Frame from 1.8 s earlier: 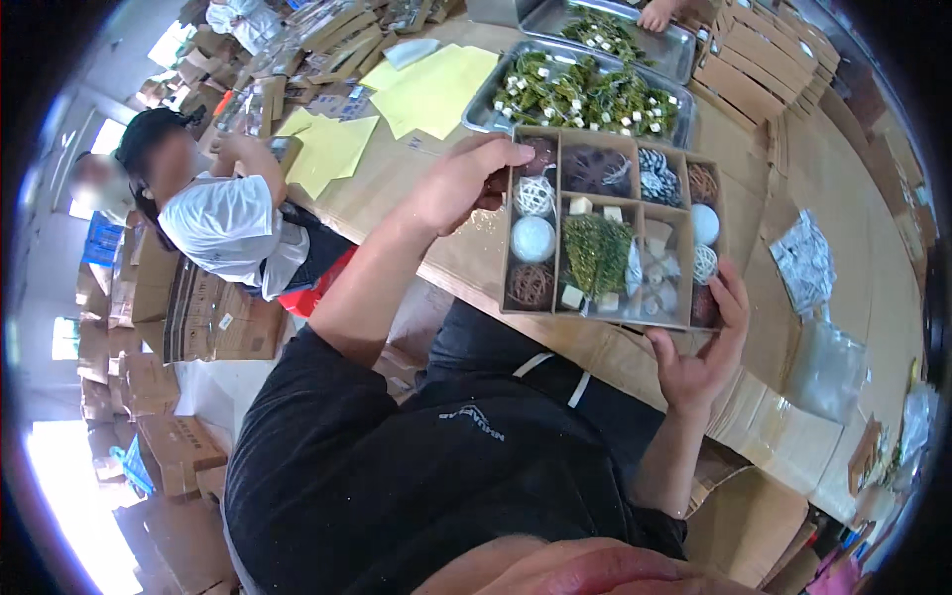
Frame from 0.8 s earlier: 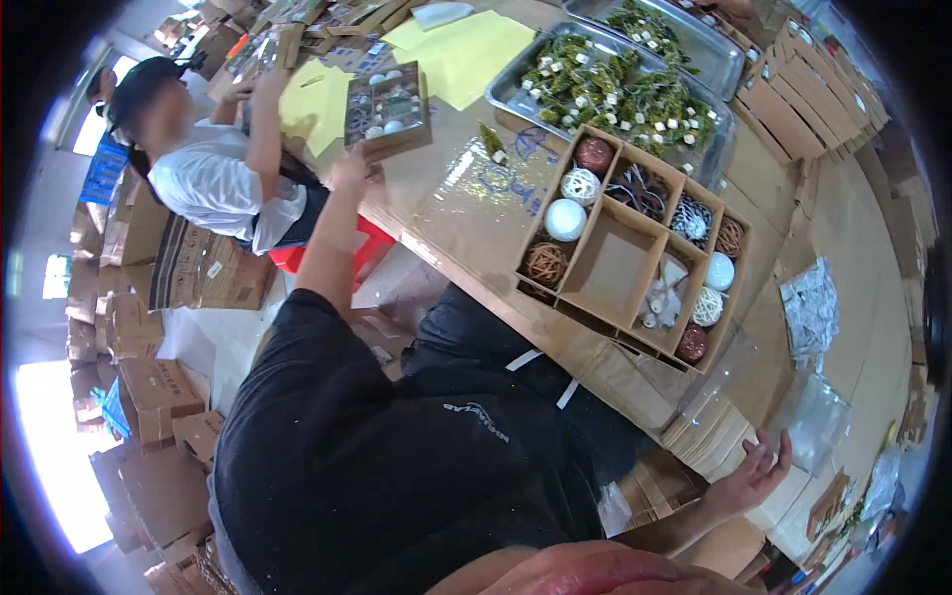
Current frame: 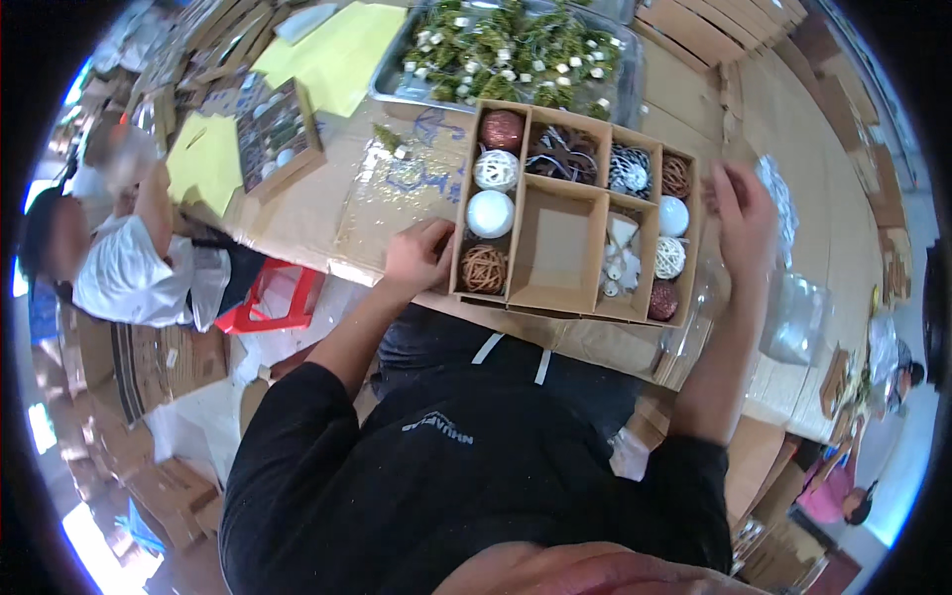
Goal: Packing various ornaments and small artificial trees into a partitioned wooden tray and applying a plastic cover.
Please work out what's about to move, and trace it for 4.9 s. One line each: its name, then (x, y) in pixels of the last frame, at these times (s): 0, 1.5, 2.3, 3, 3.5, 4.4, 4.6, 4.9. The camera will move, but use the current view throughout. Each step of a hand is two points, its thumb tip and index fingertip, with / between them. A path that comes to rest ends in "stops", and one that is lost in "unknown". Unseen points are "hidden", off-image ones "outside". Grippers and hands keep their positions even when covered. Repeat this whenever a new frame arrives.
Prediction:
pair of miniature green trees: hidden hidden (590, 104) (602, 120) (615, 117) (664, 57) (696, 135) (719, 218)
left hand: (456, 237)/(452, 231) (458, 239)/(449, 240) (453, 247)/(443, 242) (450, 250)/(440, 245) (445, 251)/(442, 238) (689, 83)/(653, 45) (674, 165)/(686, 142) (714, 264)/(738, 155)
right hand: (716, 171)/(713, 164) (606, 34)/(603, 23) (611, 60)/(605, 69) (641, 150)/(620, 143) (645, 111)/(636, 109) outside unknown

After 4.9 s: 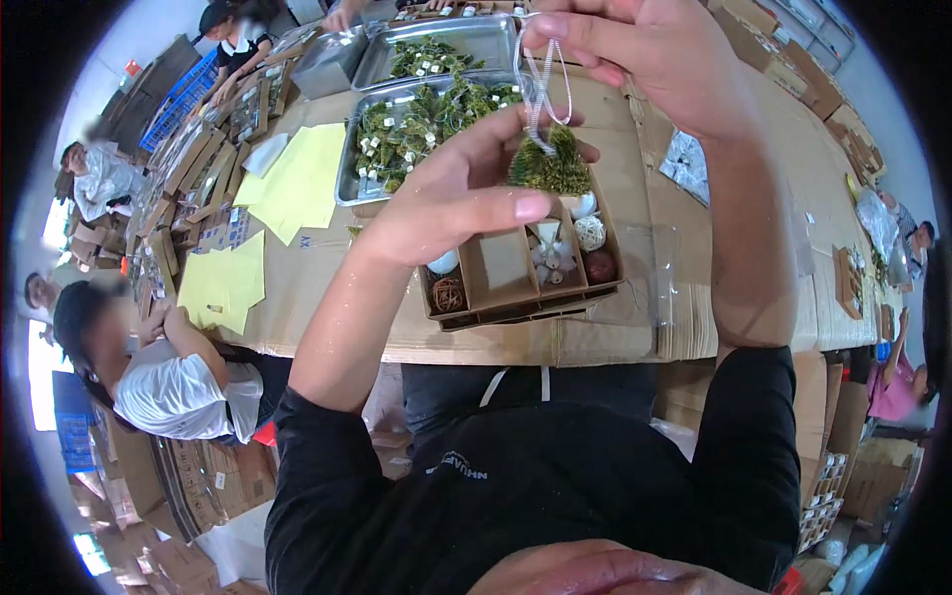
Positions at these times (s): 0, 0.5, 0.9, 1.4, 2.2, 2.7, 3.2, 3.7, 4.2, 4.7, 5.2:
pair of miniature green trees: (549, 167) (509, 181) (462, 166) (481, 208) (506, 266) (512, 265) (499, 260) (524, 276) (511, 272) (498, 267) (498, 267)
left hand: (552, 194)/(573, 122) (492, 137)/(543, 153) (498, 171)/(490, 130) (535, 210)/(503, 144) (504, 315)/(513, 255) (506, 310)/(511, 261) (507, 314)/(503, 264) (517, 310)/(509, 274) (520, 309)/(509, 274) (415, 327)/(409, 307) (415, 304)/(413, 307)
right hand: (535, 9)/outside (586, 104)/(563, 66) (542, 214)/(549, 181) (555, 180)/(537, 175) (495, 220)/(488, 216) (510, 237)/(498, 218) (523, 246)/(531, 241) (545, 283)/(559, 276) (535, 277)/(550, 271) (544, 234)/(543, 215) (506, 137)/(514, 136)

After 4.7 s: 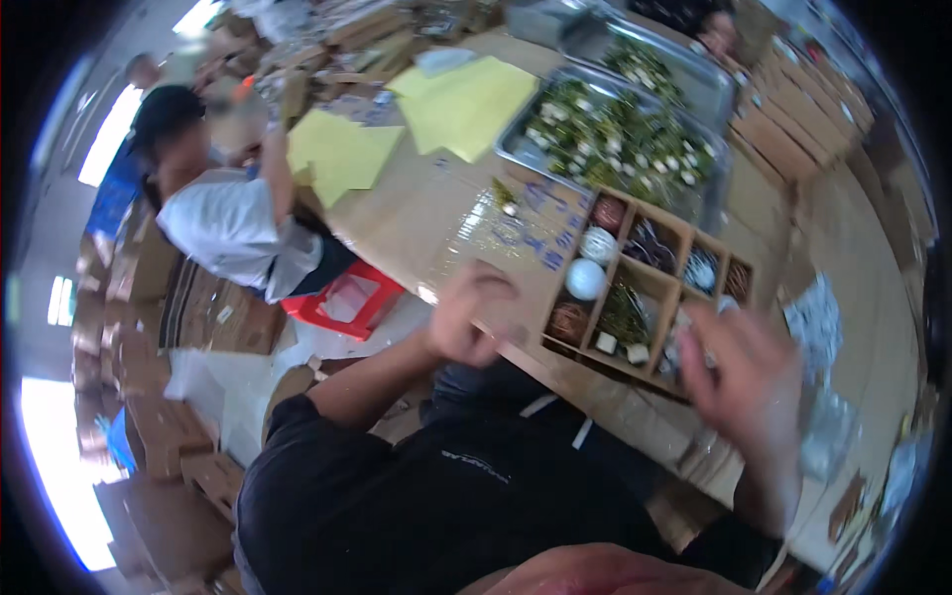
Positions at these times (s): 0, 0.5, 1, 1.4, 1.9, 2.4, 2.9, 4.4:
pair of miniature green trees: hidden hidden hidden (641, 197) (608, 196) (683, 158) (644, 269) (639, 320)
left hand: (511, 318)/(518, 297) (512, 286)/(509, 288) (509, 289)/(505, 290) (511, 291)/(507, 292) (513, 295)/(508, 293) (511, 272)/(509, 270) (678, 295)/(673, 254) (642, 315)/(677, 321)
right hand: (691, 331)/(701, 313) (683, 192)/(689, 195) (702, 145)/(698, 152) (640, 178)/(636, 176) (622, 199)/(626, 200) (715, 108)/(705, 114) (708, 203)/(701, 226) (663, 358)/(669, 353)

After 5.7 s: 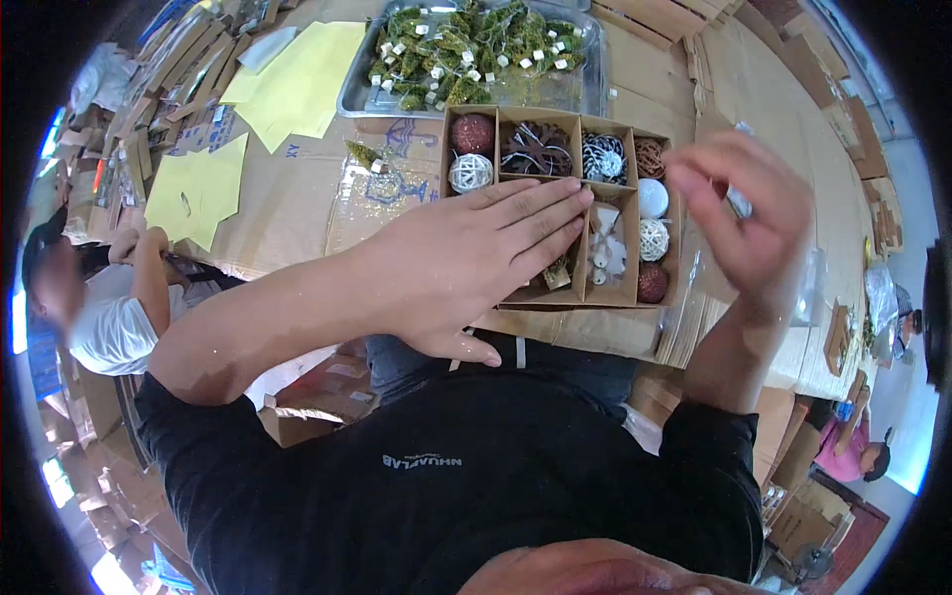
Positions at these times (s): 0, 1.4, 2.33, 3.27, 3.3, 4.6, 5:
pair of small trees with string loops: hidden hidden hidden hidden hidden (551, 106) (536, 47)
left hand: (499, 351)/(583, 217) (407, 229)/(399, 239) (411, 231)/(403, 240) (410, 230)/(402, 239) (409, 231)/(402, 240) (410, 230)/(403, 239) (397, 228)/(391, 239)
right hand: (672, 171)/(676, 156) (583, 48)/(588, 45) (550, 48)/(547, 53) (553, 55)/(551, 57) (556, 44)/(551, 47) (556, 76)/(552, 76) (562, 18)/(553, 20)

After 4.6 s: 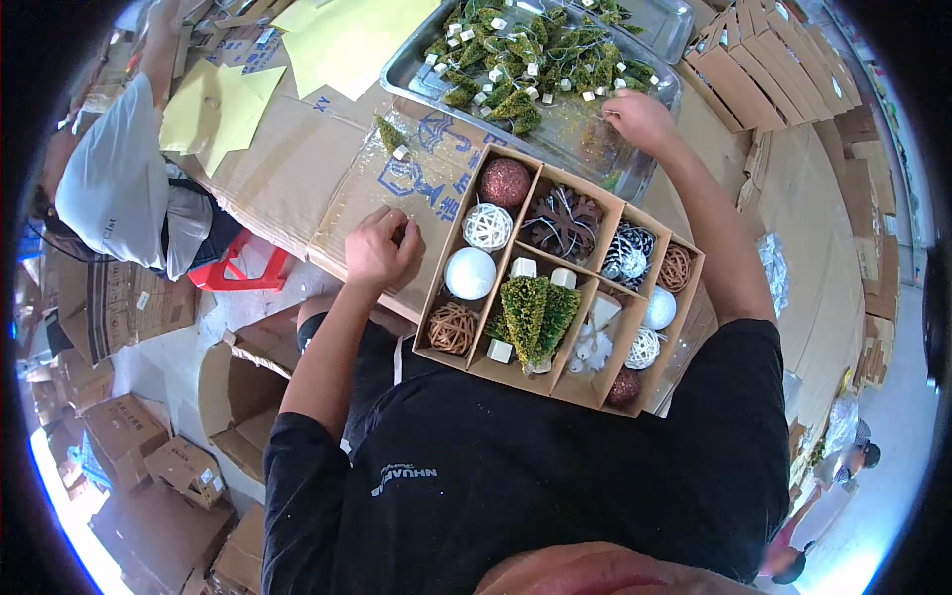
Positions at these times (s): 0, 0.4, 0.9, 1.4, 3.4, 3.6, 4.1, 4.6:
pair of small trees with string loops: (598, 141) (609, 83) (656, 127) (596, 204) (700, 273) stops
small white sachet: hidden hidden hidden hidden (794, 261) (668, 334) hidden hidden
left hand: (412, 224)/(403, 230) (401, 218)/(391, 226) (484, 119)/(478, 95) (594, 343)/(629, 280) (380, 246)/(374, 232) (399, 231)/(401, 224) (508, 351)/(541, 325) (497, 338)/(529, 319)
right hand: (616, 118)/(612, 116) (651, 69)/(640, 67) (771, 129)/(717, 83) (764, 360)/(759, 326) (793, 266)/(790, 261) (686, 348)/(704, 320) (559, 328)/(581, 305) (548, 350)/(561, 343)

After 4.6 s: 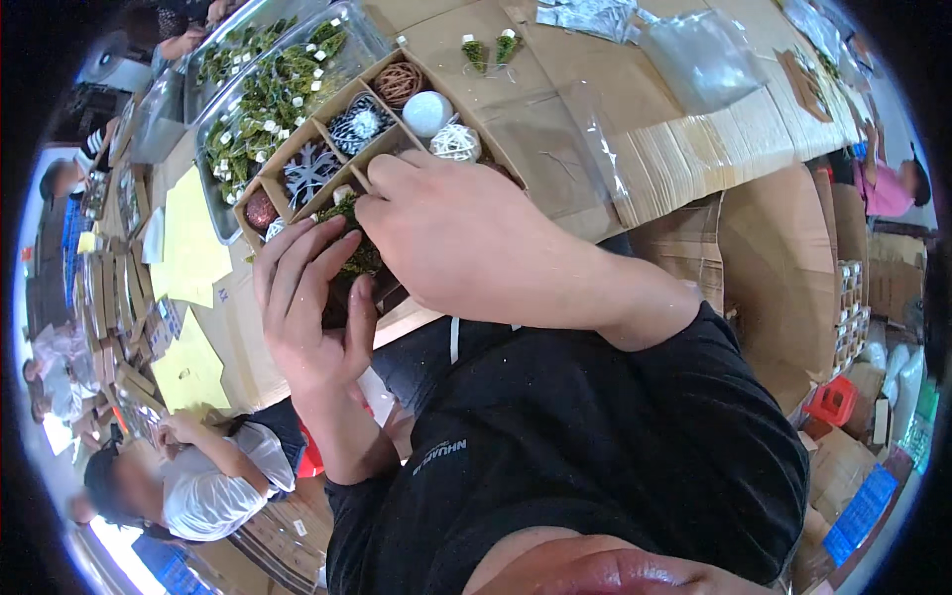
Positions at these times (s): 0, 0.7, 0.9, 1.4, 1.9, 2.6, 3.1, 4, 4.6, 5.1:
partitioned cardboard ornament tray: (375, 171) (375, 171) (375, 171) (375, 171) (375, 171) (375, 171) (362, 204) (359, 223) (356, 229) (355, 240)
clear plastic cover: hidden hidden (549, 162) (354, 182) (357, 182) (360, 199) (351, 203) (352, 219) (351, 231) (350, 242)
left hand: (360, 276)/(351, 240) (224, 382)/(197, 284) (265, 393)/(189, 209) (334, 318)/(275, 270) (321, 304)/(270, 275) (275, 278)/(273, 272) (250, 279)/(279, 272) (268, 303)/(286, 305) (297, 353)/(286, 319) (305, 373)/(279, 357)
right hand: (392, 238)/(395, 222) (807, 91)/(780, 77) (787, 44)/(672, 18) (454, 84)/(463, 79) (401, 43)/(383, 52) (388, 53)/(402, 72) (387, 55)/(409, 66) (389, 67)/(417, 72) (377, 70)/(408, 70) (375, 76)/(393, 73)

